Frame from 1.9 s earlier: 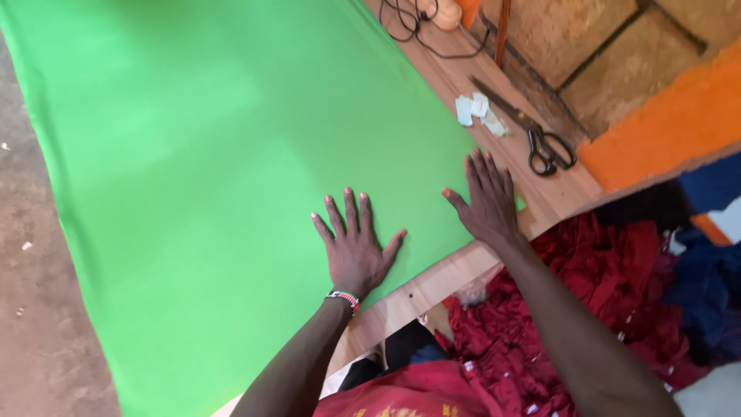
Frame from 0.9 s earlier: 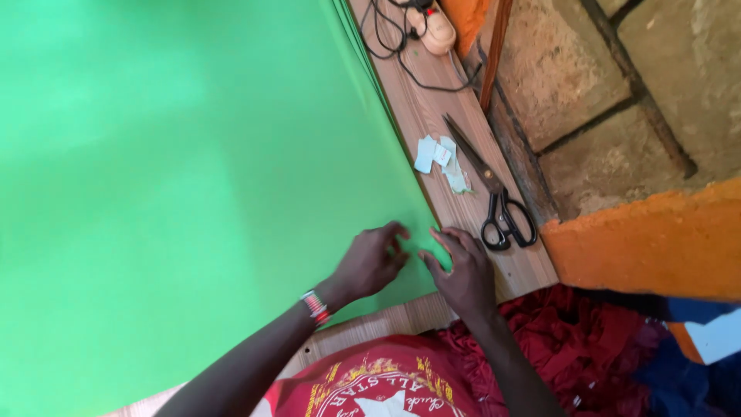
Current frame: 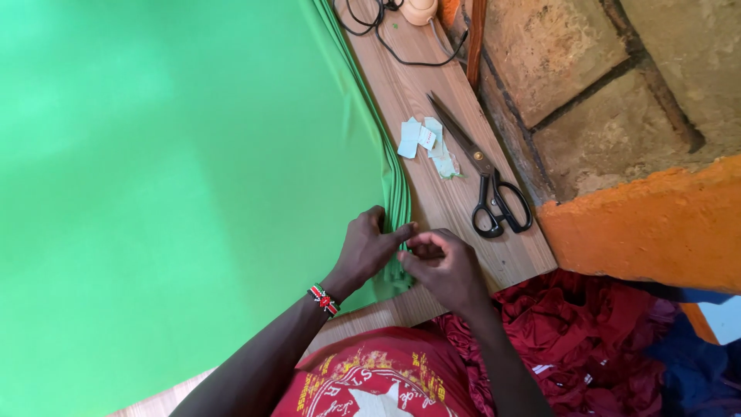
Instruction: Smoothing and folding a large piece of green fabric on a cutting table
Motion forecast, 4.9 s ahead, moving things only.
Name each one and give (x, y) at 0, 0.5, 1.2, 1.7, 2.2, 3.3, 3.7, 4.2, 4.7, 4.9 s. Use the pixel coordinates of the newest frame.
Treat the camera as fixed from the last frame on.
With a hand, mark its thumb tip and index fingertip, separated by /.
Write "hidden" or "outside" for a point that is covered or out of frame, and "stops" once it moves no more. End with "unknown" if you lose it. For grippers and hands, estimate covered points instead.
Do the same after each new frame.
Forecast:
stack of green fabric layers: (185, 174) (180, 176) (173, 183) (173, 192) stops
left hand: (413, 227)/(386, 236) (404, 231)/(389, 236) (400, 235)/(389, 235) (401, 235)/(391, 234) (398, 236)/(390, 235) stops
right hand: (401, 261)/(409, 250) (409, 245)/(419, 232) (415, 240)/(414, 236) (424, 235)/(414, 236) (417, 238)/(412, 239) (401, 250)/(416, 239) (391, 261)/(416, 245) (405, 251)/(418, 240) (401, 248)/(408, 244) (412, 248)/(416, 248)

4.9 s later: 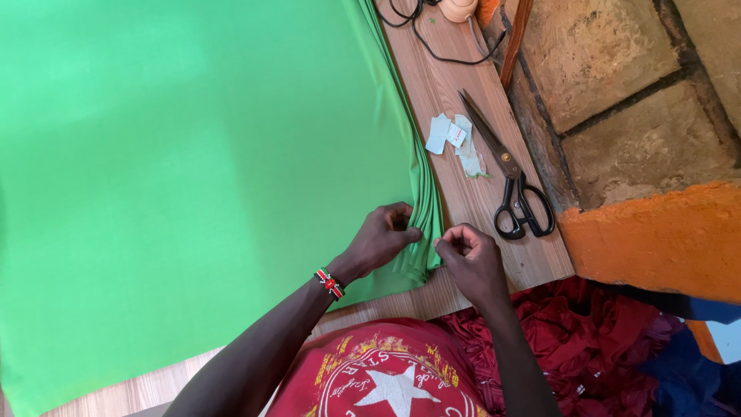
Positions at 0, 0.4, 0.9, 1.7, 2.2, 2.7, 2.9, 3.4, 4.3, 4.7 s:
left hand: (416, 234)/(418, 227) (423, 236)/(417, 229) (421, 239)/(417, 228) (419, 239)/(418, 228) (412, 237)/(417, 228) (423, 242)/(419, 229) (426, 241)/(417, 230) (428, 233)/(417, 229) (438, 241)/(420, 228) (435, 238)/(420, 231)
right hand: (436, 244)/(440, 245) (423, 253)/(433, 250) (427, 253)/(430, 246) (426, 254)/(429, 247) (442, 253)/(441, 236) (425, 254)/(431, 242) (412, 256)/(439, 246) (436, 259)/(448, 234) (444, 170)/(443, 153) (441, 145)/(440, 138)

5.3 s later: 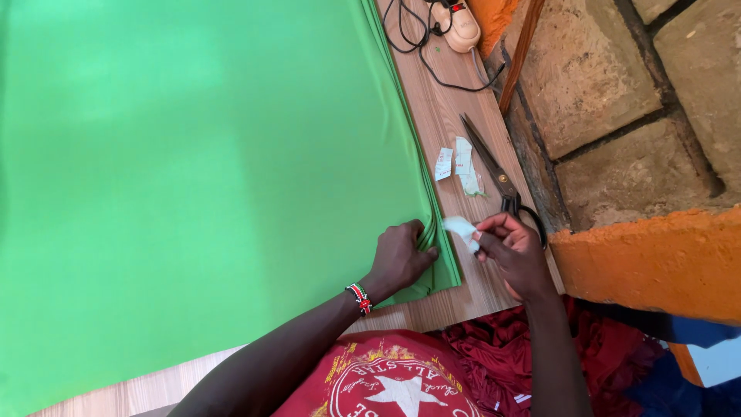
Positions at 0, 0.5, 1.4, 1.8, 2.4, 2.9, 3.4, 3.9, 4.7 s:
stack of green fabric layers: (208, 174) (209, 179) (204, 182) (205, 182) (204, 185) (204, 184) (207, 181) (206, 184) outside
small pale blue paper label: (462, 232) (460, 255) (451, 256) (453, 260) (455, 255) (455, 263) (453, 260) (465, 258) hidden
left hand: (434, 250)/(418, 246) (432, 248)/(418, 246) (434, 247)/(421, 245) (435, 254)/(420, 247) (429, 246)/(421, 245) (429, 247)/(423, 246) (432, 247)/(421, 248) (447, 271)/(449, 256) (200, 280)/(210, 268)
right hand: (476, 235)/(477, 226) (462, 259)/(455, 249) (448, 254)/(453, 254) (457, 262)/(449, 252) (448, 257)/(443, 249) (456, 261)/(452, 254) (452, 261)/(453, 252) (474, 243)/(471, 234) (357, 291)/(356, 275)

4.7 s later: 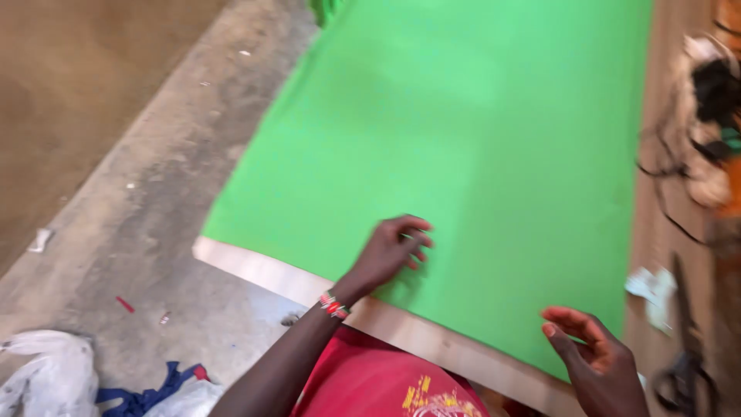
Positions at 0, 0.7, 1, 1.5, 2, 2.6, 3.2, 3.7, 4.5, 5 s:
long green fabric sheet: (325, 12) (325, 12) outside (102, 61) (83, 110) (34, 94) (33, 94) (92, 114) (87, 125) (149, 117)
left hand: (420, 237)/(427, 233) (82, 224)/(103, 227) outside/(21, 122) (36, 198)/(50, 170) outside (11, 180)/outside (31, 127)/(37, 146) (108, 221)/(116, 230) (117, 163)/(134, 179) (130, 175)/(146, 178)
right hand: (551, 334)/(545, 320) outside (55, 20)/(90, 39) (71, 134)/(102, 149) (100, 234)/(119, 232) outside/(12, 217) outside outside/(13, 280) outside/(3, 290) (129, 257)/(136, 255)

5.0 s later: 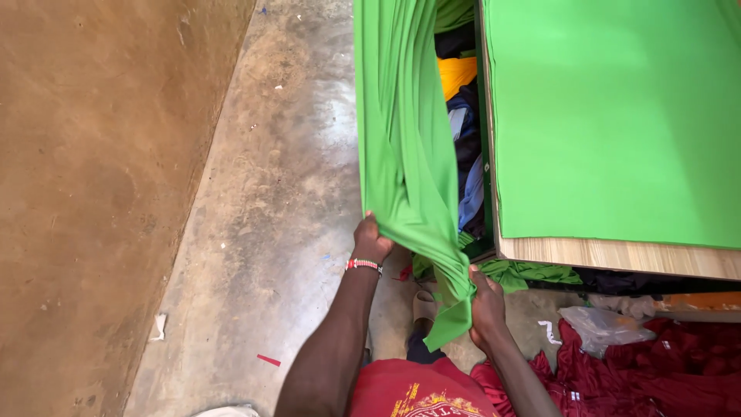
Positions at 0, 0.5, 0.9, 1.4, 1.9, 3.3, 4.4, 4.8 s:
long green fabric sheet: (408, 145) (428, 152) (437, 161) (390, 176) (378, 189) (400, 161) (370, 157) (391, 153)
left hand: (370, 208)/(376, 208) (393, 250)/(381, 247) (401, 264)/(396, 258) (304, 311)/(299, 301) (277, 287)/(283, 289) (359, 231)/(371, 239) (375, 190)/(363, 212) (400, 223)/(382, 246)
right hand: (473, 266)/(460, 267) (448, 259)/(438, 271) (448, 264)/(453, 271) (520, 279)/(515, 280) (487, 276)/(479, 280) (433, 228)/(425, 226) (462, 248)/(452, 242) (424, 236)/(424, 234)

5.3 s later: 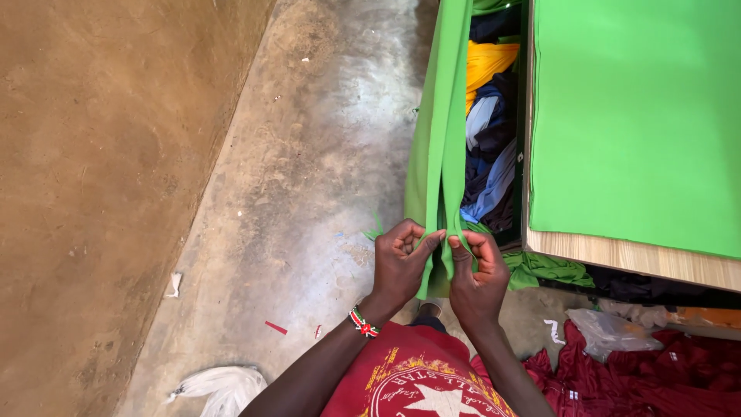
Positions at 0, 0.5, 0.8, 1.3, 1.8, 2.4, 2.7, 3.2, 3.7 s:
long green fabric sheet: (440, 139) (436, 148) (435, 156) (433, 156) (424, 153) (421, 159) (424, 159) (418, 157) (417, 148)
left hand: (438, 231)/(431, 242) (436, 237)/(436, 249) (429, 240)/(432, 241) (424, 247)/(424, 249) (425, 246)/(421, 249) (415, 254)/(419, 250) (415, 258)/(419, 257) (425, 263)/(424, 267) (426, 254)/(427, 260)
right hand: (458, 237)/(456, 236) (443, 251)/(447, 250) (440, 260)/(443, 255) (432, 265)/(439, 262) (427, 262)/(434, 255) (423, 269)/(426, 260) (420, 275)/(426, 267) (420, 286)/(420, 285) (439, 249)/(434, 252)

